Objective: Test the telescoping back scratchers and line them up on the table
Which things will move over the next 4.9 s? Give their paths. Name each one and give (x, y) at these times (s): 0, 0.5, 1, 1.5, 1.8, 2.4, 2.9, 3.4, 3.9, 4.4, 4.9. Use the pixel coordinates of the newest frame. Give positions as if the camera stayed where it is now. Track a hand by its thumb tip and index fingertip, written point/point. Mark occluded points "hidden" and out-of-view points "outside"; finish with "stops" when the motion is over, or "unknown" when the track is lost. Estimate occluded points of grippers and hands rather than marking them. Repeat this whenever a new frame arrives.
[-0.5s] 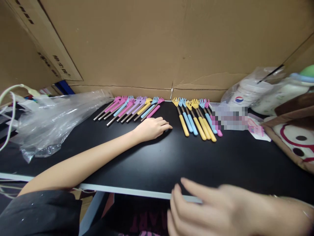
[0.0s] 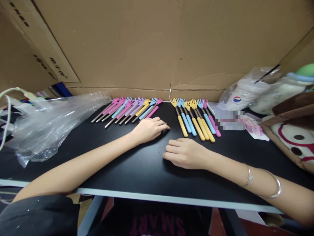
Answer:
pink-claw back scratcher with metal shaft: (152, 109) (152, 109) (153, 111) (158, 118) (158, 120) (158, 118) (160, 119) (163, 131) (167, 135) (171, 138) (165, 142)
pink handle grip: (153, 112) (153, 112) (155, 114) (160, 120) (160, 122) (159, 122) (160, 124) (165, 135) (170, 137) (175, 141) (181, 138)
left hand: (162, 129)/(168, 128) (149, 114)/(148, 111) (153, 120)/(152, 115) (162, 129)/(160, 124) (153, 119)/(154, 115) (149, 117)/(150, 113) (148, 116)/(150, 111) (148, 115)/(150, 111) (149, 115)/(151, 111) (166, 137)/(169, 134) (172, 147)/(165, 140)
right hand: (169, 155)/(169, 157) (169, 154)/(170, 156) (169, 153)/(169, 155) (169, 153)/(169, 155) (169, 149)/(170, 151) (158, 126)/(154, 124) (160, 127)/(159, 126) (168, 142)/(161, 140) (172, 146)/(167, 144) (175, 140)/(171, 140) (177, 135)/(178, 136)

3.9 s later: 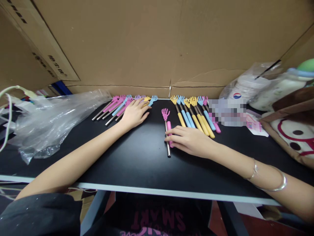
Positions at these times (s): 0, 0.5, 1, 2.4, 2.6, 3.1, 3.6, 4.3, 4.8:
pink-claw back scratcher with metal shaft: (167, 132) (171, 135) (165, 139) (154, 122) (149, 119) (151, 120) stops
pink handle grip: (170, 134) (175, 137) (181, 135) (194, 113) (193, 118) (191, 123) (191, 122) (191, 125) (191, 126)
left hand: (149, 112)/(151, 108) (166, 133)/(170, 131) (172, 144)/(165, 137) (163, 122)/(168, 120) (160, 119)/(162, 116) (161, 121)/(163, 119) (161, 122)/(164, 119) (163, 125)/(167, 120) (164, 125)/(170, 119)
right hand: (172, 143)/(167, 141) (175, 137)/(172, 136) (177, 131)/(178, 132) (192, 114)/(191, 113) (187, 118)/(193, 120) (183, 122)/(190, 124) (184, 122)/(191, 124) (183, 124)/(188, 124) (182, 125)/(189, 126)

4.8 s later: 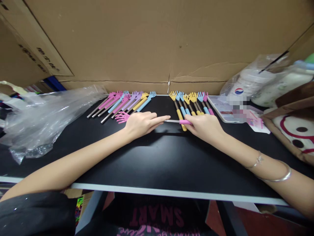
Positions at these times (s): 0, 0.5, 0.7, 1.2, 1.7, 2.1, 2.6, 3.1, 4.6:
pink-claw back scratcher with metal shaft: (149, 119) (149, 120) (149, 121) (152, 124) (153, 123) (154, 118) (153, 119) (154, 121) (156, 123)
left hand: (162, 122)/(168, 116) (161, 122)/(166, 118) (162, 124)/(163, 120) (163, 125)/(165, 126) (163, 125)/(162, 124) (158, 121)/(155, 118) (160, 121)/(153, 121) (161, 123)/(154, 123) (162, 126)/(155, 125)

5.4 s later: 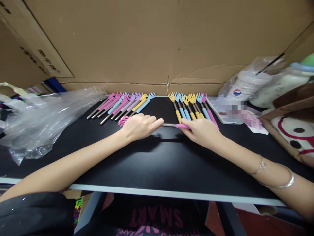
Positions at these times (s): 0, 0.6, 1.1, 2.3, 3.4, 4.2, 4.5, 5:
pink-claw back scratcher with metal shaft: (153, 123) (154, 125) (155, 126) (157, 129) (153, 125) (153, 127) (155, 127) (157, 130)
pink handle grip: (188, 127) (187, 127) (187, 126) (187, 127) (185, 131) (183, 134) (183, 131) (184, 130)
left hand: (159, 123)/(154, 124) (162, 128)/(155, 126) (163, 129)/(156, 127) (162, 132)/(158, 133) (160, 126)/(155, 126) (160, 126)/(156, 128) (161, 127)/(157, 128) (164, 133)/(157, 131)
right hand: (179, 127)/(184, 128) (179, 128)/(185, 128) (180, 125)/(187, 126) (180, 126)/(188, 128) (177, 131)/(183, 132) (174, 136)/(182, 138) (174, 133)/(181, 133) (174, 131)/(183, 131)

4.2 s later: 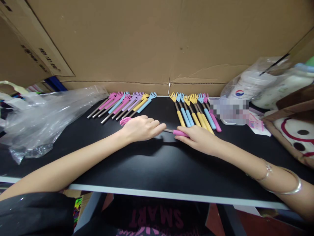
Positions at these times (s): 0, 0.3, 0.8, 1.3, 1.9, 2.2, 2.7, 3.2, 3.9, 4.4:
pink-claw back scratcher with metal shaft: (155, 127) (156, 128) (158, 130) (159, 132) (160, 130) (158, 127) (156, 121) (157, 121) (156, 119) (158, 122)
pink handle grip: (184, 134) (185, 132) (185, 131) (186, 129) (186, 127) (188, 125) (190, 121) (191, 121) (190, 124) (190, 125)
left hand: (161, 127)/(157, 128) (162, 127)/(158, 128) (165, 133)/(158, 131) (166, 134)/(161, 135) (164, 135)/(161, 131) (162, 130)/(159, 126) (157, 123)/(149, 123) (157, 122)/(150, 121) (158, 119)/(149, 119) (160, 122)/(155, 121)
right hand: (175, 136)/(183, 139) (175, 133)/(182, 134) (175, 131)/(184, 131) (178, 129)/(184, 129) (179, 128)/(186, 128) (179, 126)/(187, 125) (182, 122)/(191, 122) (183, 122)/(188, 121) (181, 124)/(185, 125) (180, 125)/(186, 124)

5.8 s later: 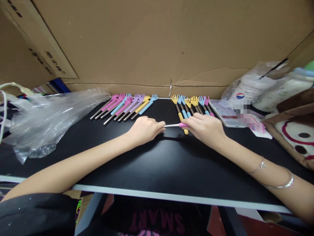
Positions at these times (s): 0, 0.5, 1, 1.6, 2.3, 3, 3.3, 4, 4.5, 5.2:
pink-claw back scratcher with metal shaft: (160, 127) (159, 124) (157, 117) (157, 118) (157, 120) (158, 123) (158, 123) (159, 125) (159, 127) (159, 129)
pink handle grip: (190, 125) (189, 126) (187, 120) (187, 121) (185, 126) (185, 128) (185, 127) (186, 127) (187, 127) (186, 130)
left hand: (164, 128)/(157, 129) (163, 125)/(156, 125) (158, 119)/(154, 119) (159, 118)/(154, 118) (159, 121)/(158, 117) (158, 121)/(167, 119) (158, 121)/(167, 120) (163, 126)/(166, 122) (163, 128)/(166, 124) (164, 131)/(165, 128)
right hand: (181, 125)/(185, 124) (181, 126)/(185, 125) (185, 122)/(188, 119) (186, 122)/(187, 119) (184, 126)/(185, 127) (182, 129)/(185, 131) (181, 129)/(185, 129) (181, 129)/(188, 128) (181, 129)/(188, 128) (180, 132)/(187, 130)

